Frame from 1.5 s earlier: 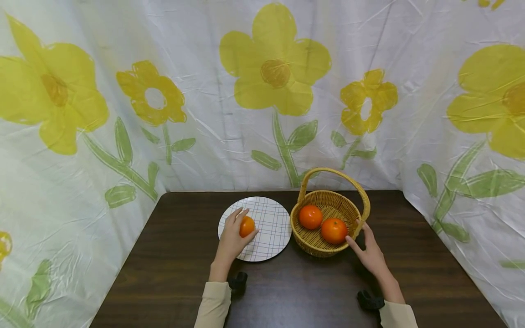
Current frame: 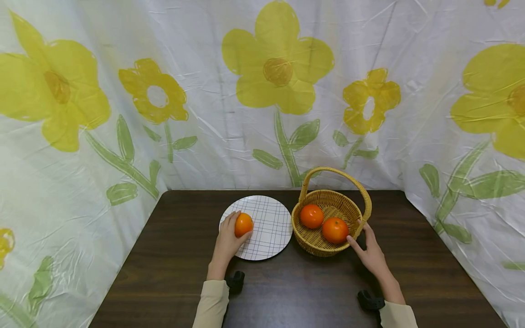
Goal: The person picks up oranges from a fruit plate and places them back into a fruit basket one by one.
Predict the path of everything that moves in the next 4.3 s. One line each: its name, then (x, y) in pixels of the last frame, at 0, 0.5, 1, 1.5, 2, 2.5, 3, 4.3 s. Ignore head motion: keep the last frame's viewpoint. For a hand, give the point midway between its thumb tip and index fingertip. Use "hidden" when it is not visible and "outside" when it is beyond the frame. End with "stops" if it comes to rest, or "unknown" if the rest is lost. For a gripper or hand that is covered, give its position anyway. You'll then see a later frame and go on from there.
orange: (243, 225) (242, 225) (246, 226) (253, 222) (260, 219) (265, 218) (271, 215) (292, 216)
left hand: (242, 222) (242, 222) (247, 223) (253, 220) (260, 218) (266, 217) (272, 215) (294, 216)

